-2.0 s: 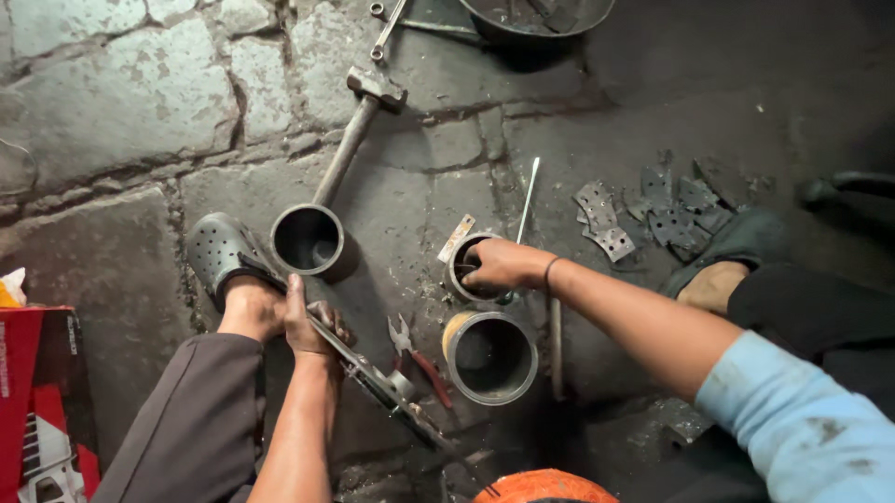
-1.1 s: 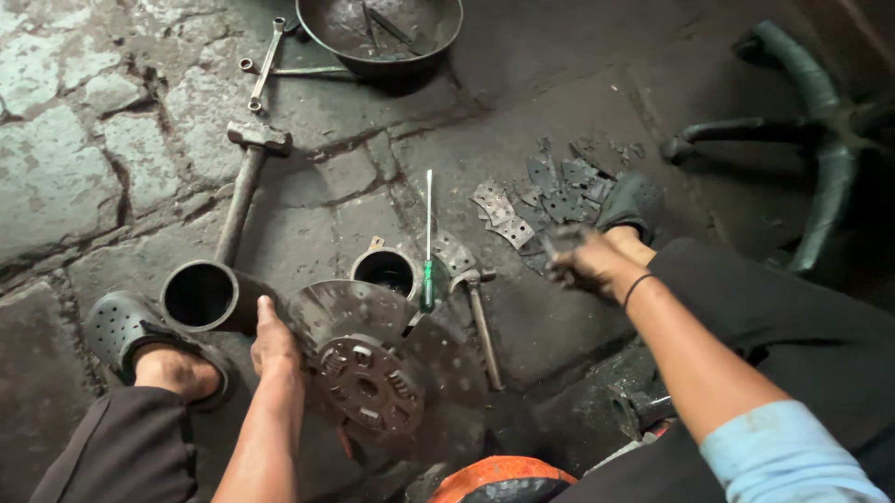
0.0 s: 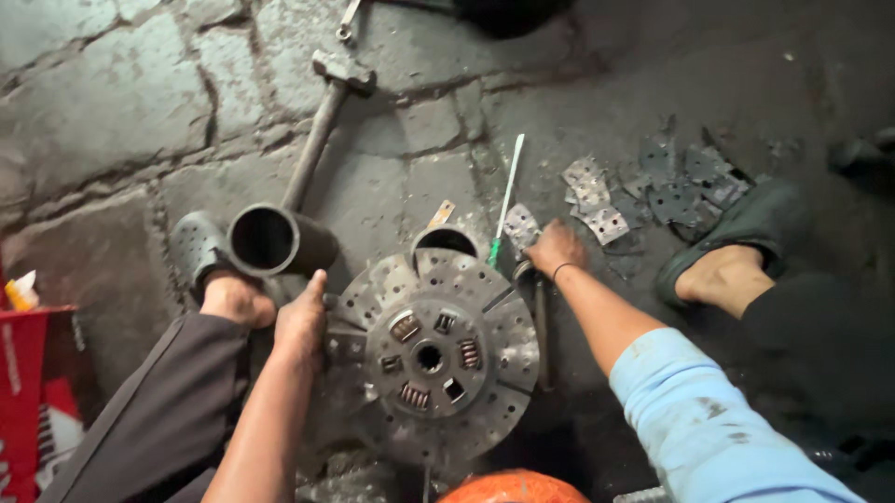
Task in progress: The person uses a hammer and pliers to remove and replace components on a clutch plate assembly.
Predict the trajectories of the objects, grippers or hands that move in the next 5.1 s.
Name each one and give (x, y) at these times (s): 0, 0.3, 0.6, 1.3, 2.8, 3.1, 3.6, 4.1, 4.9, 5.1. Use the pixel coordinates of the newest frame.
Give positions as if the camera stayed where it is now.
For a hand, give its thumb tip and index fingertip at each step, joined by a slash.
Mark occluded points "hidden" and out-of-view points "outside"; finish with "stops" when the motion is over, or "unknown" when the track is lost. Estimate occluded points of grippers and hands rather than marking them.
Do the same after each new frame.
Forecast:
round metal clutch plate: (431, 358) (427, 344) (420, 346) (420, 346) (417, 355) (415, 351) (418, 341) (433, 325) stops
perforated metal clutch segment: (522, 228) (582, 176) hidden hidden hidden hidden hidden hidden hidden hidden
left hand: (320, 275)/(322, 307) (298, 276)/(302, 296) (285, 279)/(278, 302) (297, 394)/(295, 313) (327, 431)/(308, 345) (336, 384)/(267, 305) (306, 292)/(319, 318) (300, 289)/(342, 311) (321, 285)/(340, 312) (328, 289)/(342, 317)
right hand: (526, 249)/(555, 231) (577, 199)/(585, 198) (626, 219)/(630, 226) (536, 395)/(534, 320) (510, 395)/(494, 304) (509, 377)/(495, 298) (496, 344)/(508, 344) (509, 324)/(518, 321) (502, 318)/(517, 316) (500, 317)/(517, 316)

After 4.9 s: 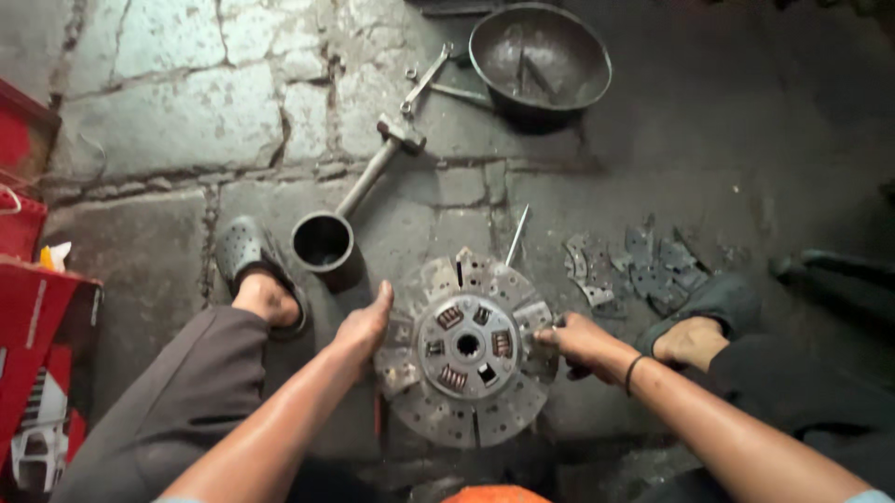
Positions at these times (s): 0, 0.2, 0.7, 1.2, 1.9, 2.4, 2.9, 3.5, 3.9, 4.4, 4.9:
round metal clutch plate: (467, 344) (469, 343) (469, 342) (468, 338) (474, 341) (474, 343) (465, 339) (464, 334) (466, 312) (413, 261) (399, 299)
left hand: (385, 282)/(384, 317) (389, 288)/(385, 323) (388, 286)/(371, 318) (377, 287)/(363, 322) (389, 292)/(374, 326) (398, 294)/(377, 327) (403, 295)/(381, 331) (423, 320)/(369, 320) (384, 255)/(400, 288) (303, 221)/(332, 220) (302, 195)/(313, 203)
right hand: (533, 334)/(543, 338) (532, 332)/(544, 337) (543, 324)/(555, 331) (568, 340)/(560, 340) (529, 311)/(497, 262) (518, 312)/(492, 280) (583, 338)/(583, 331) (548, 304)/(544, 322) (571, 286)/(565, 297) (526, 263)/(532, 257) (507, 348)/(507, 337)

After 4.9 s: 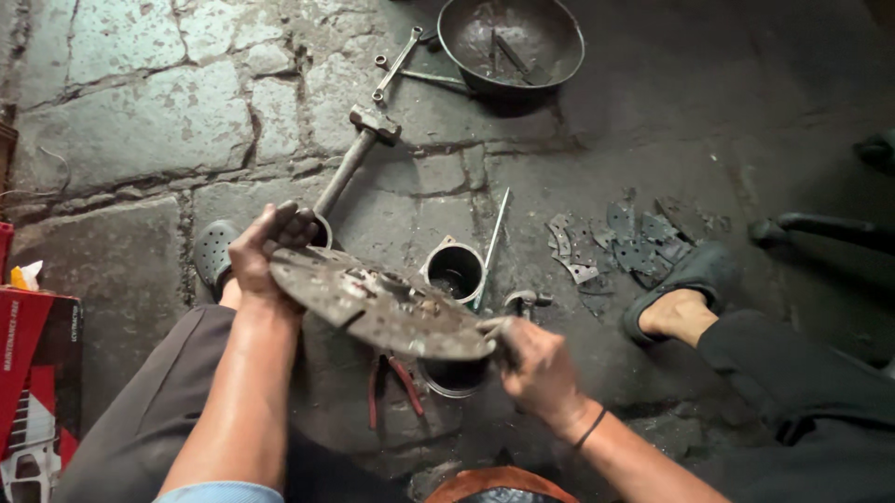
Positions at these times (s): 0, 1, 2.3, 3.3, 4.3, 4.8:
round metal clutch plate: (380, 302) (393, 322) (388, 311) (385, 307) (391, 302) (373, 294)
small steel punch: hidden (495, 352) (470, 359) (480, 342) (428, 324) (400, 314)
left hand: (269, 202)/(282, 209) (323, 271)/(308, 286) (315, 266)/(292, 279) (315, 289)/(286, 313) (412, 327)/(412, 308) (417, 310)/(397, 307)
right hand: (494, 343)/(493, 334) (478, 362)/(486, 354) (455, 364)/(469, 370) (465, 349)/(476, 339) (457, 314)/(463, 310) (491, 288)/(493, 294)

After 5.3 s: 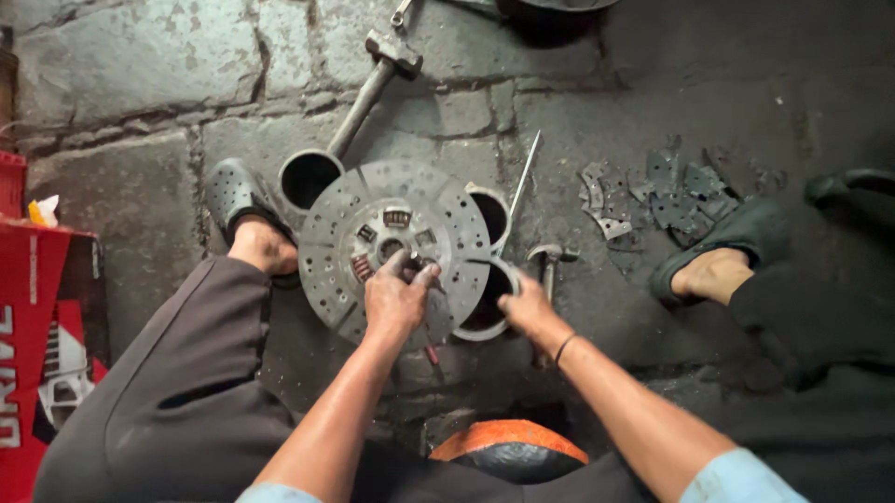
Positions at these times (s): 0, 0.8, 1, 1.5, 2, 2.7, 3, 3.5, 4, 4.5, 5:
claw hammer with metal handle: (547, 298) (542, 293) (549, 282) (619, 315) (612, 345) (621, 357) (616, 338) (631, 345) (619, 346) (617, 350) (611, 346)
small steel punch: (425, 275) (417, 255) (408, 259) (428, 278) (505, 291) (504, 294) (505, 299) stops
left hand: (436, 268)/(416, 259) (436, 264)/(422, 257) (428, 265)/(415, 260) (430, 275)/(423, 275) (505, 301)/(492, 301) (498, 311)/(491, 313) (501, 313)/(492, 317) (502, 312)/(494, 314) (502, 306)/(481, 297) (504, 300)/(498, 294) (506, 304)/(495, 304)
right hand: (500, 301)/(497, 273) (537, 285)/(568, 271) (536, 261)/(559, 264) (589, 297)/(598, 279) (563, 313)/(586, 305) (563, 311)/(579, 294) (563, 299)/(586, 284) (569, 300)/(591, 283) (564, 310)/(587, 298) (563, 316)/(583, 298) (561, 317)/(581, 294)

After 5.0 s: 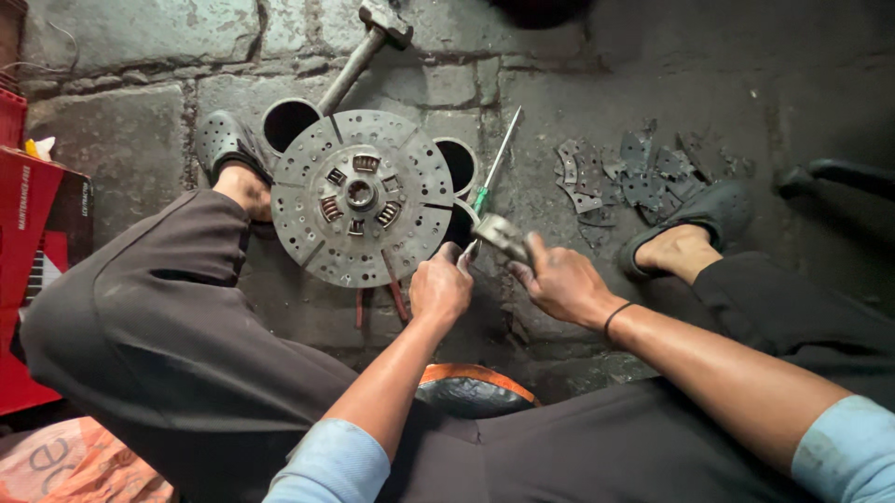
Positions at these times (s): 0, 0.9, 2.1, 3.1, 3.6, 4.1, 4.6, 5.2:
claw hammer with metal handle: (543, 270) (542, 267) (550, 274) (567, 257) (588, 259) (554, 277) (537, 278) (534, 269)
small steel punch: (466, 256) (468, 251) (493, 268) (456, 253) (366, 230) (378, 217) (375, 215) (393, 214)
left hand: (466, 256)/(457, 258) (462, 259)/(456, 264) (488, 271)/(484, 268) (459, 257)/(452, 244) (388, 234)/(376, 230) (395, 221)/(382, 217) (398, 218)/(386, 216) (404, 226)/(396, 214)
right hand: (514, 268)/(535, 250) (515, 262)/(536, 252) (517, 255)/(529, 252) (549, 230)/(551, 234) (562, 228)/(560, 225) (516, 260)/(519, 258) (497, 258)/(508, 261) (494, 250)/(507, 249)

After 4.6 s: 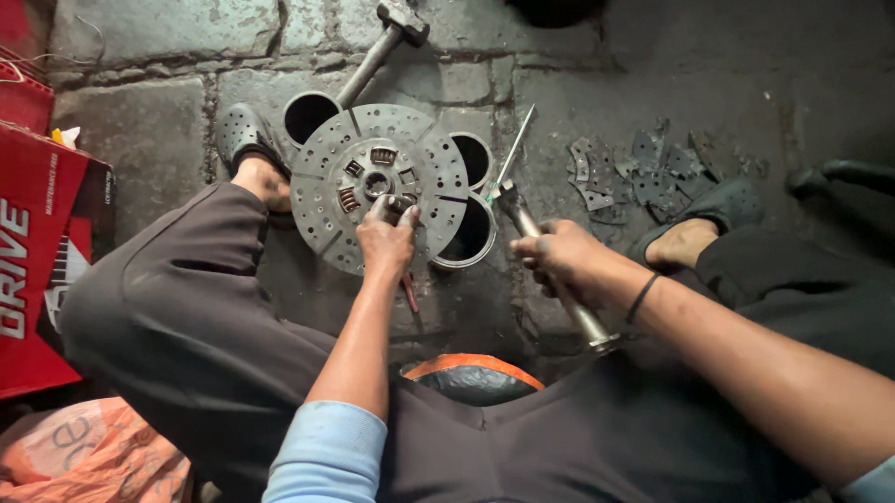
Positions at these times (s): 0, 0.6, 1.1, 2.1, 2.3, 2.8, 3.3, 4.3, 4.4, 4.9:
claw hammer with metal handle: (551, 265) (547, 258) (518, 243) (486, 247) (490, 246) (503, 244) stops
small steel punch: (393, 204) (411, 202) (411, 204) hidden hidden (338, 233) (324, 228) (311, 221) (318, 219) (392, 200)
left hand: (415, 208)/(404, 205) (422, 214)/(414, 203) (426, 214)/(418, 204) (414, 232)/(419, 202) (413, 233)/(421, 205) (327, 216)/(333, 223) (314, 208)/(323, 211) (301, 205)/(313, 209) (307, 199)/(315, 209) (412, 198)/(404, 198)
right hand: (513, 245)/(522, 249) (509, 238)/(522, 239) (491, 244)/(485, 236) (465, 242)/(482, 236) (467, 241)/(485, 236) (484, 235)/(492, 238) (482, 237)/(494, 245) stops

